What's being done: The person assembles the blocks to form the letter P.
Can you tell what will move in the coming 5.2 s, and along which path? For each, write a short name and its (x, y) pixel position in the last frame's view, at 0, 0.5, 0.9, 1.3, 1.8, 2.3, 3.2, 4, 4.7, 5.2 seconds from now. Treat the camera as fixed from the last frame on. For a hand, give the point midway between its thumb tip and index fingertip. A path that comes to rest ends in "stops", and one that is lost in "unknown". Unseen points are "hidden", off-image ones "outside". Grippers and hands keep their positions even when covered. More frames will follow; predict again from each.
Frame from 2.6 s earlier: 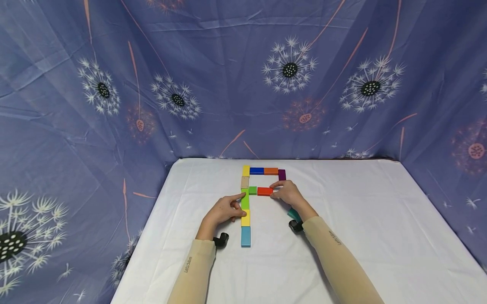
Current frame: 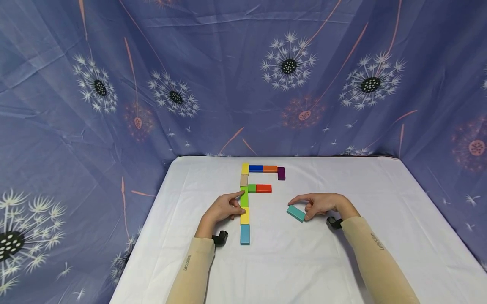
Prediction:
teal rectangular block: (296, 214) (295, 214) (293, 212) (292, 198) (288, 191) (285, 186) (282, 188) stops
right hand: (299, 214) (299, 216) (297, 212) (296, 199) (291, 193) (288, 187) (286, 190) stops

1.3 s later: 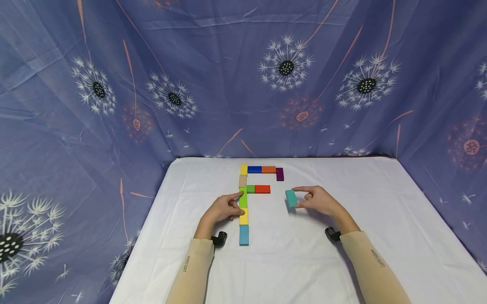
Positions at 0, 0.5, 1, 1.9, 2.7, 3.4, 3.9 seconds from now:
teal rectangular block: (291, 198) (287, 192) (284, 186) (281, 189) stops
right hand: (294, 199) (290, 193) (286, 187) (284, 190) stops

